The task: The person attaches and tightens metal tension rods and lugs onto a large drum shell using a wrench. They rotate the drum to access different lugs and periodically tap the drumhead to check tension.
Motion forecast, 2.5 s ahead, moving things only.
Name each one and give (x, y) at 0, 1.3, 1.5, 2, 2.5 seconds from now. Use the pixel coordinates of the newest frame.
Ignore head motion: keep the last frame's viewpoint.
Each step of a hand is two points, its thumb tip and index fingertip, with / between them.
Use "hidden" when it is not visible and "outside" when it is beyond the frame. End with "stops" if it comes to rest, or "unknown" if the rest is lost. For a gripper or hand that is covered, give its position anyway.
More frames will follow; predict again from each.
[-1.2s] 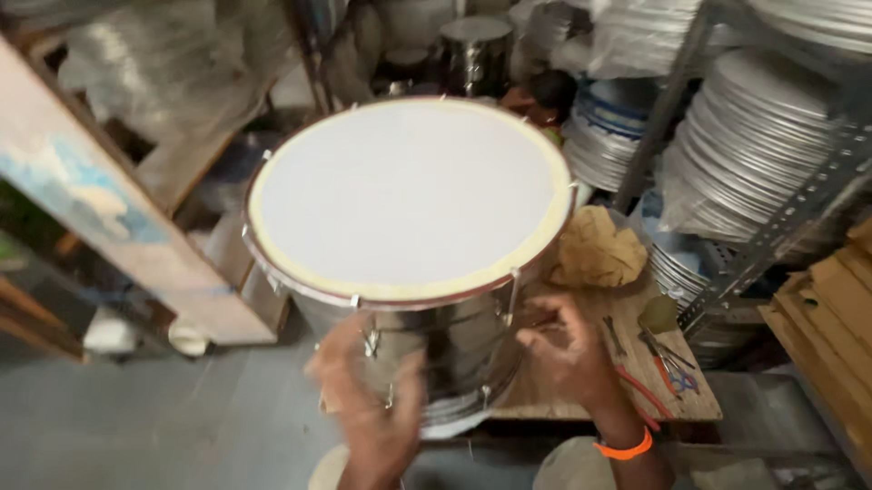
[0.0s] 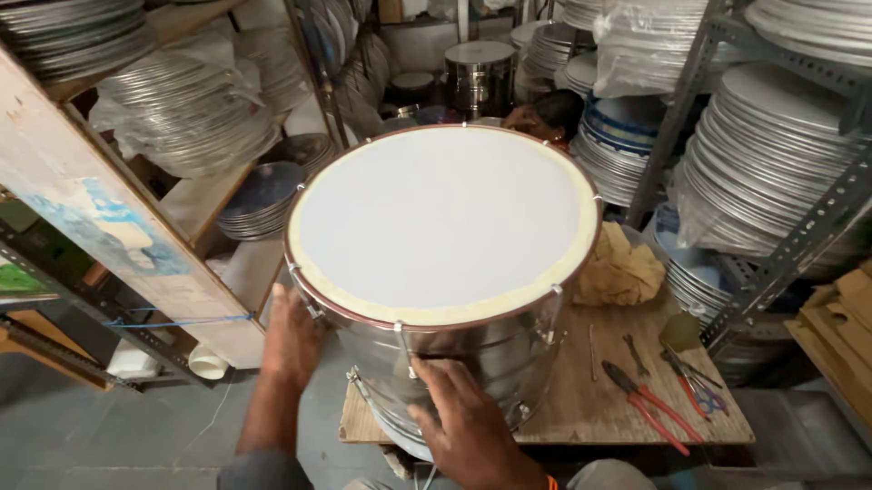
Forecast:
large steel drum with white head: (441, 272) (487, 248) (474, 253) (464, 263) (454, 276)
left hand: (276, 288)/(312, 274) (516, 335)/(511, 313) (510, 337)/(507, 317) (507, 339)/(504, 309) (430, 347)/(424, 321)
right hand: (419, 412)/(422, 364) (603, 207)/(619, 169) (563, 221)/(583, 176) (691, 277)/(721, 211) (549, 329)/(588, 259)

